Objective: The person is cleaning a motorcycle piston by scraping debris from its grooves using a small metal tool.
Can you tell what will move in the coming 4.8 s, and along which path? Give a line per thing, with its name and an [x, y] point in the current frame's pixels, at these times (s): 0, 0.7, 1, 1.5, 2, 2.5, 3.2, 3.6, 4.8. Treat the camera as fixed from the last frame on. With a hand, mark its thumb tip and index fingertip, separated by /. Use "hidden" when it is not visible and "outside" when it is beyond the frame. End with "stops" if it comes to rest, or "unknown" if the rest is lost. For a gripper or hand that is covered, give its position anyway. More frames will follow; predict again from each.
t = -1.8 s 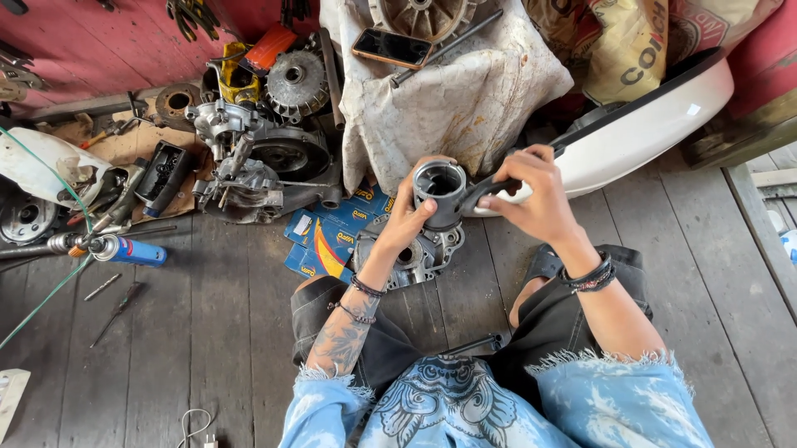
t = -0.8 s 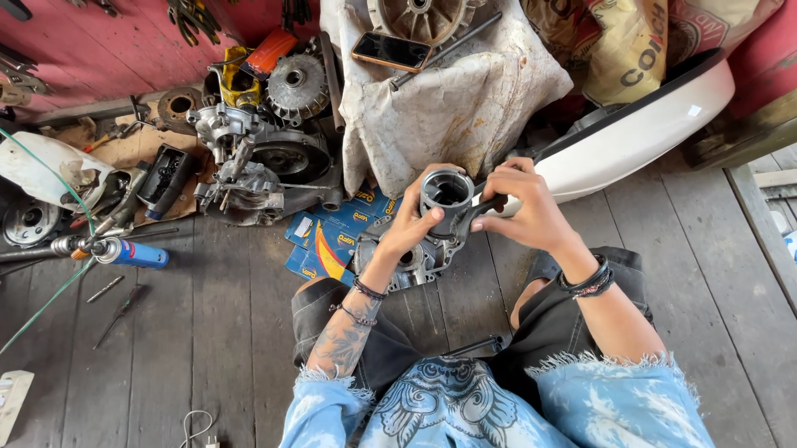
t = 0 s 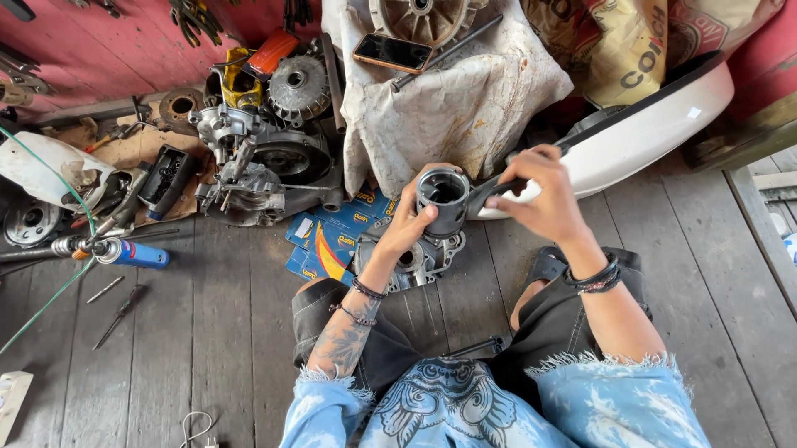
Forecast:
right hand: [483, 204]/[500, 187] [467, 221]/[488, 201] [473, 213]/[492, 194] [471, 214]/[490, 199] [483, 194]/[500, 182] [481, 199]/[498, 187] [473, 220]/[490, 201] [482, 199]/[500, 184] [480, 202]/[499, 188]

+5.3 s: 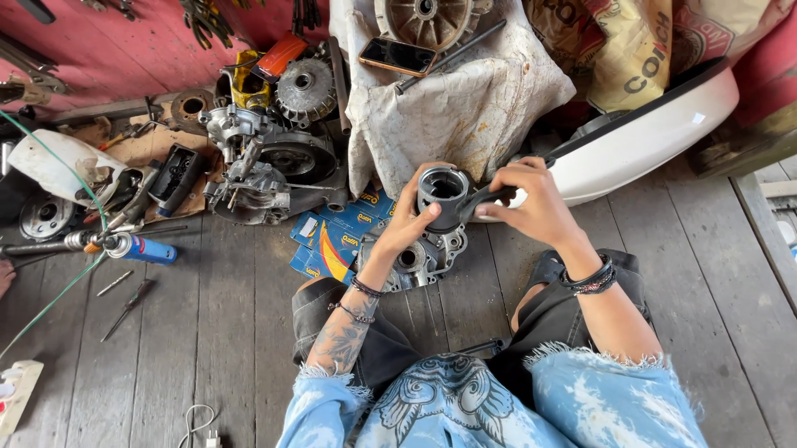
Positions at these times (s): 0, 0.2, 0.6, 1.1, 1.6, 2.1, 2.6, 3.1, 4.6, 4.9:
grey metal piston: [442, 199] [446, 218] [441, 276] [476, 317] [488, 344] [504, 364] [504, 357] [492, 345] [523, 361] [518, 353]
dark flat scraping tool: [489, 197] [495, 210] [495, 289] [529, 347] [549, 372] [559, 376] [560, 363] [538, 378] [557, 380] [563, 364]
left hand: [446, 197]/[448, 155] [442, 201]/[437, 169] [434, 279]/[436, 238] [479, 309]/[460, 259] [475, 336]/[487, 299] [493, 356]/[506, 322] [491, 346]/[506, 312] [485, 337]/[480, 296] [509, 376]/[518, 314] [519, 380]/[508, 310]
right hand: [474, 213]/[492, 196] [478, 216]/[488, 201] [476, 290]/[480, 288] [508, 351]/[516, 352] [523, 368]/[535, 368] [542, 374]/[553, 374] [552, 361]/[561, 365] [525, 381]/[540, 377] [554, 391]/[566, 372] [558, 373]/[570, 356]

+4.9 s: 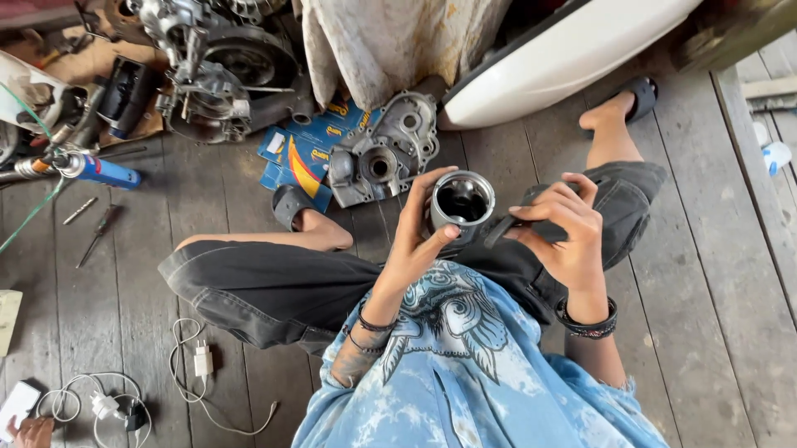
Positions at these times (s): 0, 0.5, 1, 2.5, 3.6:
grey metal piston: [461, 208] [452, 217] [465, 221] [453, 204] [448, 197]
dark flat scraping tool: [508, 223] [509, 216] [526, 218] [518, 225] [514, 230]
left hand: [460, 230]/[453, 170] [461, 249]/[455, 186] [462, 251]/[472, 188] [461, 233]/[440, 171] [455, 225]/[435, 168]
right hand: [503, 232]/[515, 214] [501, 226]/[512, 211] [516, 221]/[522, 220] [505, 224]/[518, 235] [495, 232]/[510, 237]

